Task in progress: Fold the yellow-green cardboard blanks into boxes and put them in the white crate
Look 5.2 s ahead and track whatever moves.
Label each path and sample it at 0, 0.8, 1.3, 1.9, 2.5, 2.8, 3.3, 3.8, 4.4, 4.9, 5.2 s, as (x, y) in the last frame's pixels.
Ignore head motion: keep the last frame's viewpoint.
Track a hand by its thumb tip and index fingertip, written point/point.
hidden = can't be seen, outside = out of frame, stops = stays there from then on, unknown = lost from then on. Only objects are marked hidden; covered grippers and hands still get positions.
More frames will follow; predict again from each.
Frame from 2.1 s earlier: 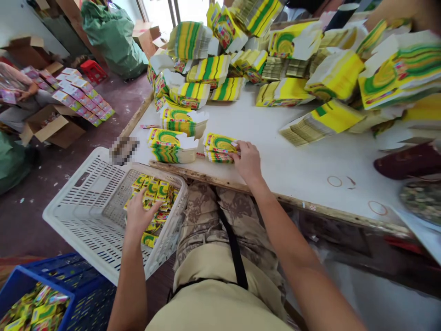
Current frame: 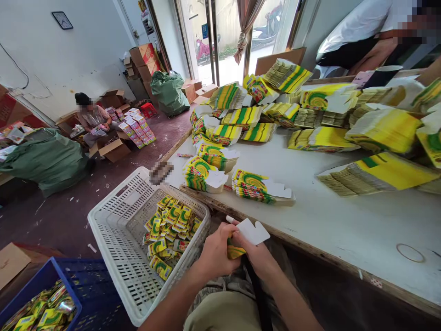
yellow-green cardboard box: (241, 241) (227, 235) (177, 216) hidden hidden hidden hidden hidden hidden hidden hidden
yellow-green cardboard box: (254, 182) (254, 182) (254, 182) (249, 188) (222, 223) (236, 225) (239, 242) (227, 240) (231, 234) (173, 216) hidden
left hand: (237, 258)/(238, 232) (227, 248)/(224, 227) (184, 225)/(170, 208) (243, 247)/(237, 216) (217, 224)/(218, 215) (213, 227)/(215, 207) (241, 260)/(238, 223) (232, 255)/(234, 230) (231, 249)/(229, 226) (182, 225)/(169, 208) (207, 235)/(205, 221)
right hand: (236, 230)/(231, 220) (237, 242)/(230, 239) (253, 198)/(256, 185) (252, 205)/(264, 198) (233, 234)/(231, 229) (255, 229)/(249, 234) (238, 230)/(232, 217) (229, 248)/(221, 227) (237, 243)/(236, 239) (260, 199)/(265, 188) (260, 190)/(261, 185)

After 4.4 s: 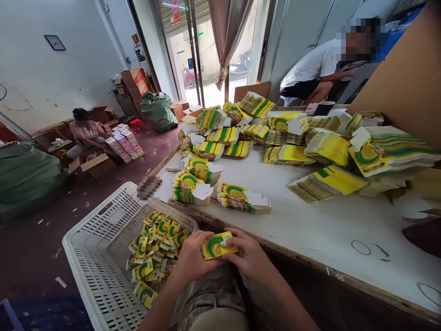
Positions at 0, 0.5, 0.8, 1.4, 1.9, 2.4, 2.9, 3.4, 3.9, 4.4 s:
yellow-green cardboard box: (218, 246) (162, 232) hidden hidden hidden hidden hidden hidden hidden hidden
yellow-green cardboard box: (236, 193) (236, 193) (235, 193) (206, 232) (217, 239) (225, 247) (226, 249) (213, 245) (201, 235) hidden
left hand: (219, 260)/(217, 237) (171, 240)/(157, 223) (196, 249)/(194, 234) (193, 225)/(205, 220) (202, 228)/(207, 226) (227, 263)/(221, 233) (222, 266)/(224, 238) (213, 259)/(210, 238) (201, 247)/(195, 226) (208, 255)/(206, 238)
right hand: (224, 253)/(223, 249) (242, 208)/(246, 198) (242, 201)/(243, 196) (214, 253)/(221, 243) (228, 240)/(228, 244) (230, 244)/(237, 224) (222, 243)/(218, 229) (220, 253)/(210, 243) (218, 237)/(222, 214) (247, 201)/(243, 192)

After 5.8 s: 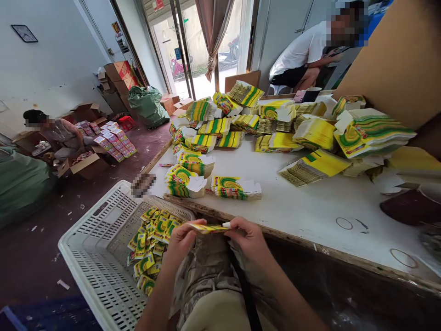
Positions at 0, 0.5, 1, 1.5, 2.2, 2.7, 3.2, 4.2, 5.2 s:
yellow-green cardboard box: (210, 227) (216, 234) (210, 241) (209, 237) (165, 224) hidden hidden hidden hidden
yellow-green cardboard box: (229, 184) (229, 184) (229, 184) (229, 184) (228, 184) (227, 189) (197, 228) (222, 244) (214, 234)
left hand: (196, 230)/(201, 223) (222, 252)/(211, 223) (212, 253)/(211, 225) (211, 250)/(206, 229) (177, 234)/(163, 215) (222, 249)/(216, 222) (193, 224)/(198, 221) (224, 262)/(222, 232) (217, 249)/(214, 227)
right hand: (227, 228)/(230, 233) (216, 228)/(219, 212) (208, 247)/(203, 224) (220, 241)/(209, 233) (234, 193)/(235, 183) (233, 202)/(241, 194) (206, 246)/(208, 234) (219, 235)/(213, 224) (219, 243)/(215, 236)

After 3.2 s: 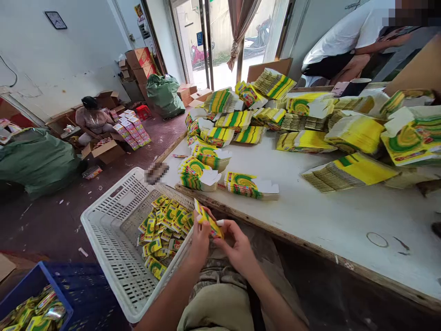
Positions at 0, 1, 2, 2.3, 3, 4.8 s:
yellow-green cardboard box: (208, 220) (232, 239) (225, 228) (177, 203) hidden hidden
yellow-green cardboard box: (243, 182) (243, 182) (243, 182) (243, 182) (219, 213) (234, 237)
left hand: (204, 216)/(209, 213) (231, 256)/(232, 227) (226, 243)/(224, 221) (183, 216)/(171, 200) (213, 220)/(229, 207) (237, 259)/(233, 224)
right hand: (215, 238)/(218, 227) (229, 229)/(223, 218) (228, 237)/(225, 230) (243, 198)/(252, 182) (232, 225)/(239, 213) (235, 232)/(231, 217)

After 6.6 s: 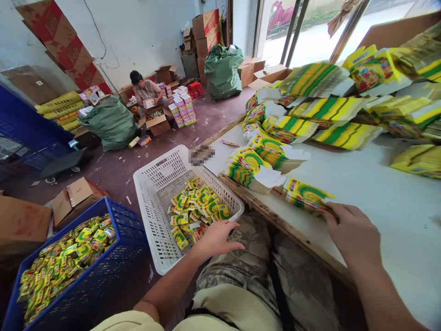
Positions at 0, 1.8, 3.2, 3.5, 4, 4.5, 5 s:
yellow-green cardboard box: (307, 195) (275, 240) (265, 237) hidden hidden hidden hidden
yellow-green cardboard box: hidden (315, 196) (315, 196) (320, 192) (318, 196) (262, 214) (272, 232)
left hand: (246, 250)/(242, 227) (277, 270)/(272, 229) (264, 252)/(265, 230) (229, 220)/(219, 197) (326, 246)/(311, 215) (274, 223)/(261, 209) (267, 251)/(252, 199)

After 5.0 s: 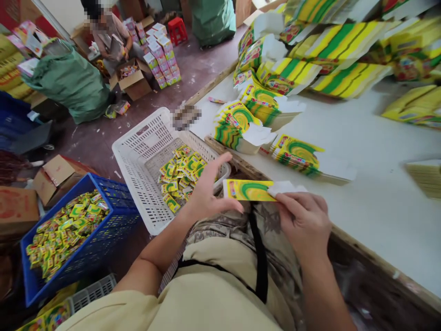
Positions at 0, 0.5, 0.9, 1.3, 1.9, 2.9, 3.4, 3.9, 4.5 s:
yellow-green cardboard box: (254, 190) (257, 215) (244, 205) (242, 202) (196, 172) hidden hidden hidden hidden
yellow-green cardboard box: (300, 153) (300, 153) (300, 153) (300, 153) (297, 148) (226, 181) (249, 188) (263, 198) (247, 201)
left hand: (247, 208)/(235, 160) (255, 232)/(259, 199) (245, 217)/(244, 182) (241, 216)/(241, 194) (205, 185)/(195, 164) (228, 171)/(233, 175) (216, 186)/(216, 164) (252, 219)/(250, 195) (248, 216)/(254, 189)
right hand: (272, 200)/(265, 198) (252, 203)/(248, 190) (247, 211)/(245, 193) (248, 211)/(240, 200) (297, 167)/(308, 151) (229, 204)/(236, 190) (258, 199)/(252, 194) unknown

